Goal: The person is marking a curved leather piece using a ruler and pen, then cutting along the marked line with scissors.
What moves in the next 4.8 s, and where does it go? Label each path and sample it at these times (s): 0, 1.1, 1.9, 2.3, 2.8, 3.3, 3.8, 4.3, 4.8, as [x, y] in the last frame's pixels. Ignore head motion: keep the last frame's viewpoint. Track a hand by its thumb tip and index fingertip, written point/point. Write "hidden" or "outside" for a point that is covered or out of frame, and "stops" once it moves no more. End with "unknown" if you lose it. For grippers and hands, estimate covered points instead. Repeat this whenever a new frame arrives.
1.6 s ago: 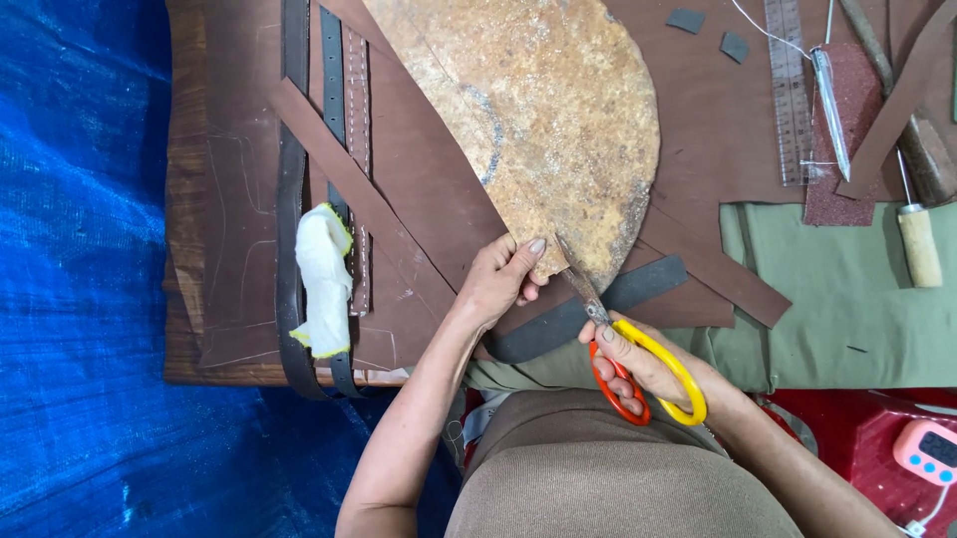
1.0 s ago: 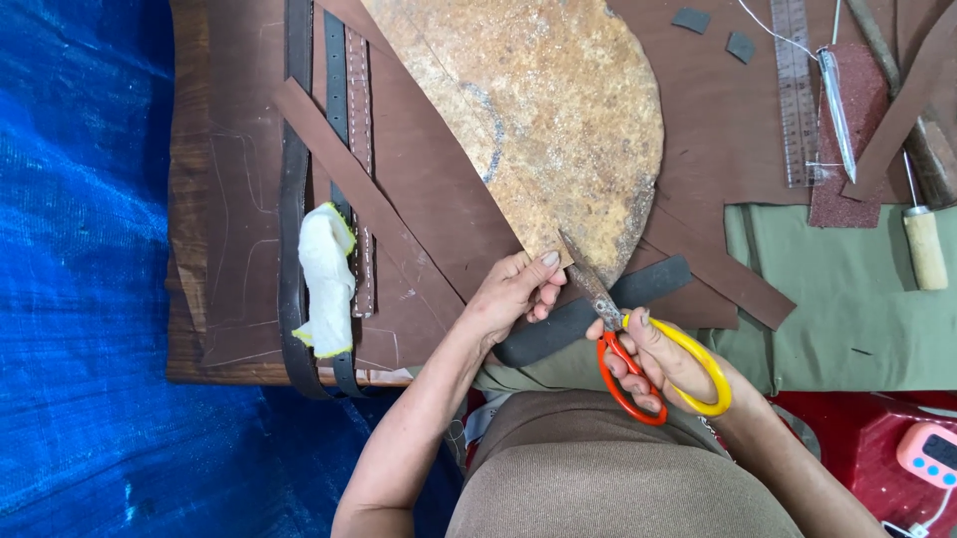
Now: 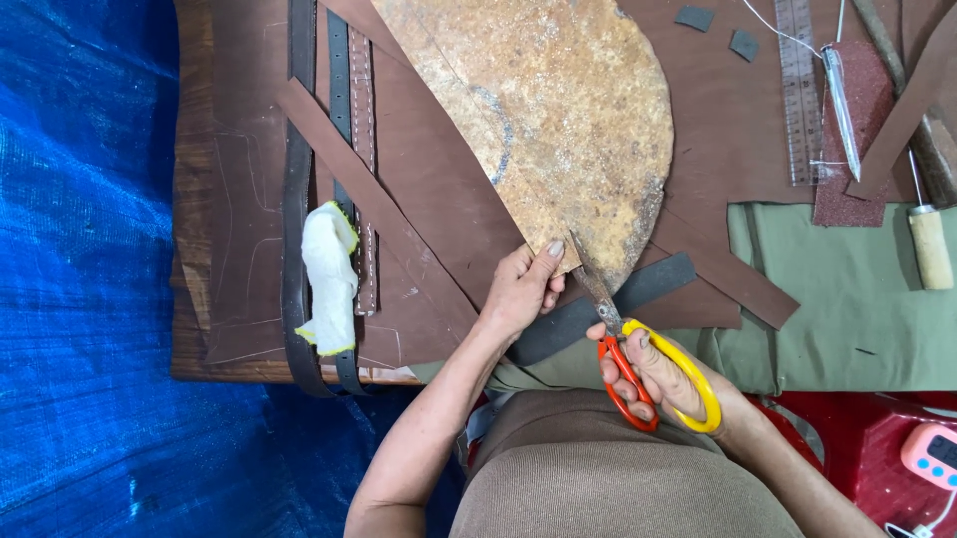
scissors with red and yellow handles: [625, 338] [622, 336] [616, 339] [615, 342] [609, 343] [620, 347] [647, 356] stops
left hand: [560, 242]/[559, 274] [559, 246]/[556, 271] [556, 251]/[551, 270] [556, 251]/[551, 272] [555, 249]/[550, 273] [559, 253]/[549, 277] [544, 241]/[535, 263] stops
right hand: [634, 316]/[594, 375] [601, 353]/[596, 332] [583, 340]/[595, 376] [584, 355]/[586, 346] [588, 335]/[587, 367] [633, 342]/[591, 350] [658, 350]/[609, 359] [654, 344]/[607, 363] [657, 342]/[611, 363]

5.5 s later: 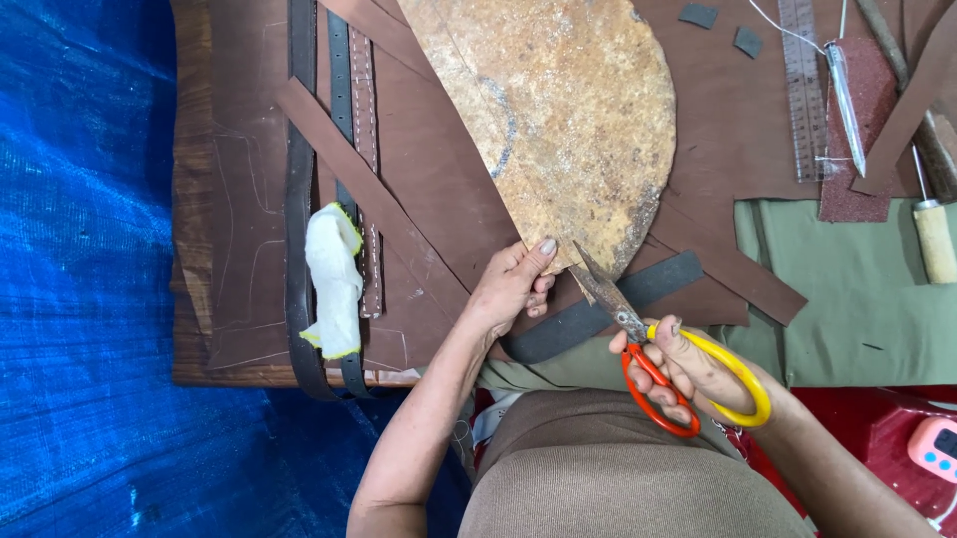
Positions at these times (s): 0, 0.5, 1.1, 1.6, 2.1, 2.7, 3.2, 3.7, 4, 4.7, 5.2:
scissors with red and yellow handles: [648, 339] [640, 335] [627, 330] [627, 337] [624, 338] [626, 334] [625, 334] [626, 331] [624, 335] [639, 343] [691, 378]
left hand: [553, 240]/[552, 263] [553, 237]/[552, 260] [561, 259]/[566, 285] [566, 260]/[570, 285] [565, 256]/[568, 283] [566, 258]/[562, 282] [570, 264]/[563, 281] [571, 266]/[565, 282] [570, 263]/[565, 282] [565, 246]/[551, 277] [545, 230]/[546, 248]
right hand: [666, 308]/[626, 362] [659, 309]/[611, 344] [641, 304]/[600, 336] [593, 343]/[603, 324] [596, 343]/[600, 333] [593, 328]/[595, 354] [597, 326]/[595, 347] [597, 329]/[600, 332] [593, 337]/[591, 336] [634, 342]/[606, 351] [709, 392]/[647, 378]

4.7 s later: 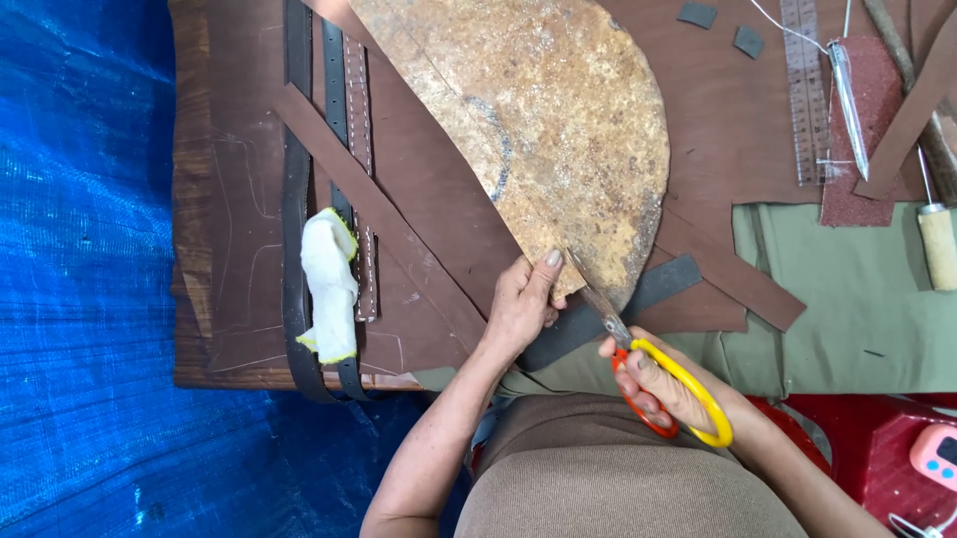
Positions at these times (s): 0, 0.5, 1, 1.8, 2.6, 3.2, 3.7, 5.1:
half-round mottled tan leather piece: [546, 127] [538, 118] [538, 126] [541, 129] [537, 124] [540, 130] [542, 108] outside
scissors with red and yellow handles: [634, 350] [684, 388] [649, 341] [657, 349] [655, 342] [659, 345] [643, 349] [672, 238]
left hand: [559, 254]/[545, 284] [539, 237]/[540, 254] [538, 239]/[533, 257] [543, 243]/[535, 271] [541, 242]/[536, 271] [547, 250]/[546, 271] [516, 213]/[498, 233] [606, 123]/[595, 127]
right hand: [629, 350]/[601, 358] [700, 403]/[642, 386] [650, 340]/[616, 356] [657, 345]/[622, 360] [655, 328]/[620, 358] [677, 319]/[622, 362] [639, 345]/[608, 357] [677, 226]/[637, 249]

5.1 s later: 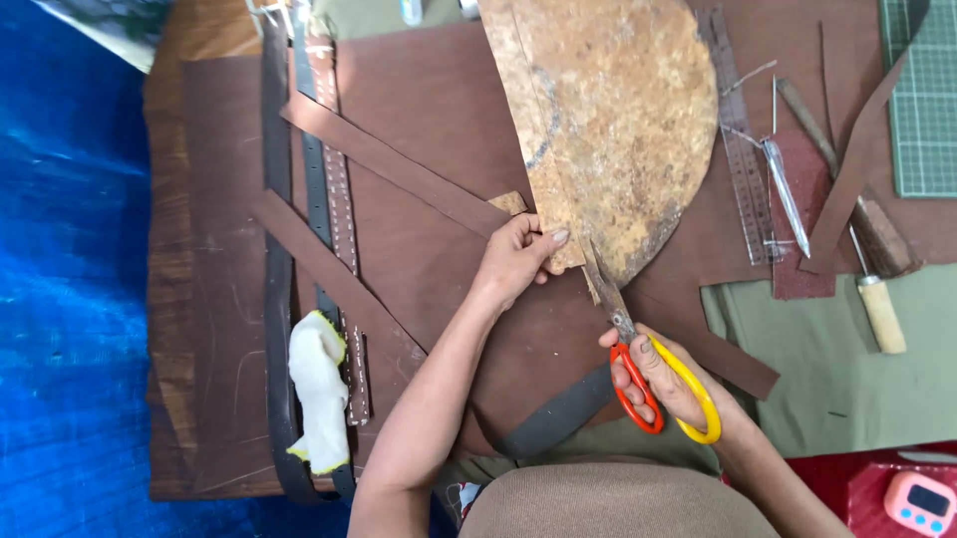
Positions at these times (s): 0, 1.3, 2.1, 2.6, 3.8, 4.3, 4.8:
left hand: [566, 233]/[556, 235] [559, 237]/[552, 239] [572, 246]/[566, 249] [581, 252]/[570, 256] [587, 257]/[576, 260] [579, 242]/[579, 254] [573, 243]/[575, 255]
right hand: [635, 335]/[603, 349] [635, 339]/[594, 355] [644, 306]/[595, 331] [603, 335]/[625, 334] [601, 355]/[636, 323] [606, 337]/[623, 297] [634, 321]/[622, 293]

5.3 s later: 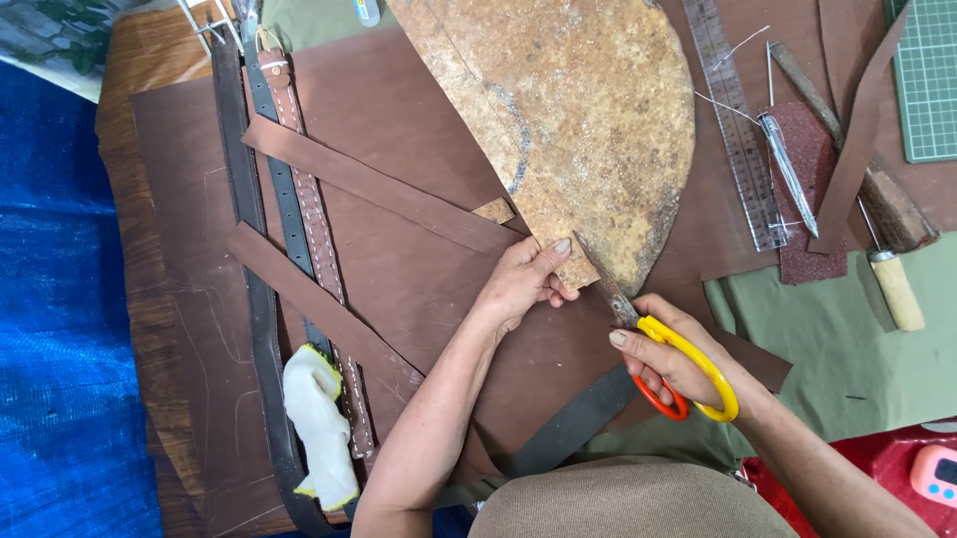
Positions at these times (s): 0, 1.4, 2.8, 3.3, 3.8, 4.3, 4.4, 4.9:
scissors with red and yellow handles: [643, 329] [634, 328] [630, 326] [631, 328] [630, 323] [676, 377] [705, 389] [670, 347]
right hand: [616, 339]/[617, 326] [619, 311]/[609, 342] [592, 326]/[613, 353] [588, 334]/[628, 358] [606, 315]/[591, 340] [666, 404]/[649, 386] [693, 415]/[666, 389] [675, 332]/[632, 366]

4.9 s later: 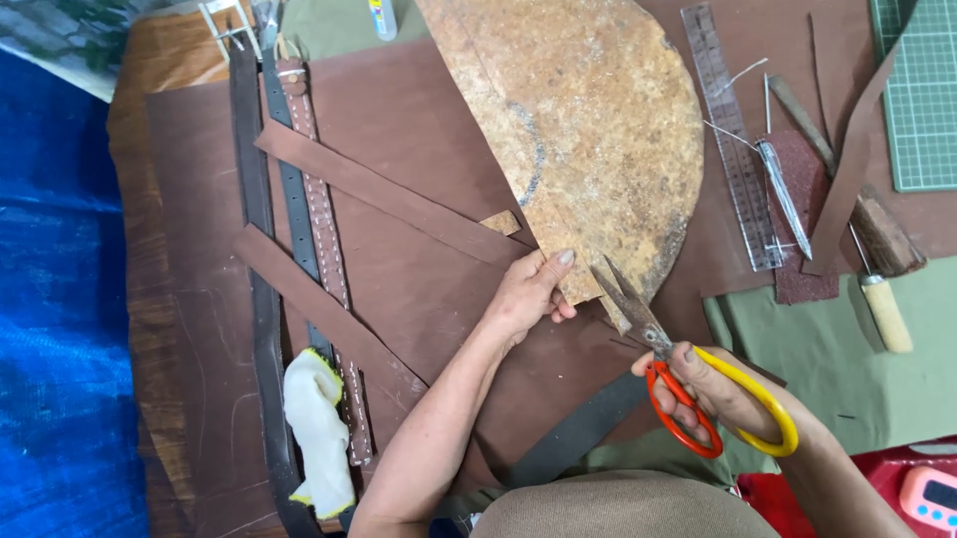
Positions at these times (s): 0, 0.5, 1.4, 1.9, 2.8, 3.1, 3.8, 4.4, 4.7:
scissors with red and yellow handles: [673, 360] [655, 345] [634, 331] [633, 332] [636, 335] [632, 335] [635, 332] stops
right hand: [679, 345]/[634, 378] [659, 318]/[627, 380] [627, 305]/[619, 365] [610, 309]/[615, 360] [606, 333]/[611, 350] [600, 314]/[620, 366] [602, 340]/[605, 340] [603, 307]/[617, 359] [604, 326]/[613, 342]

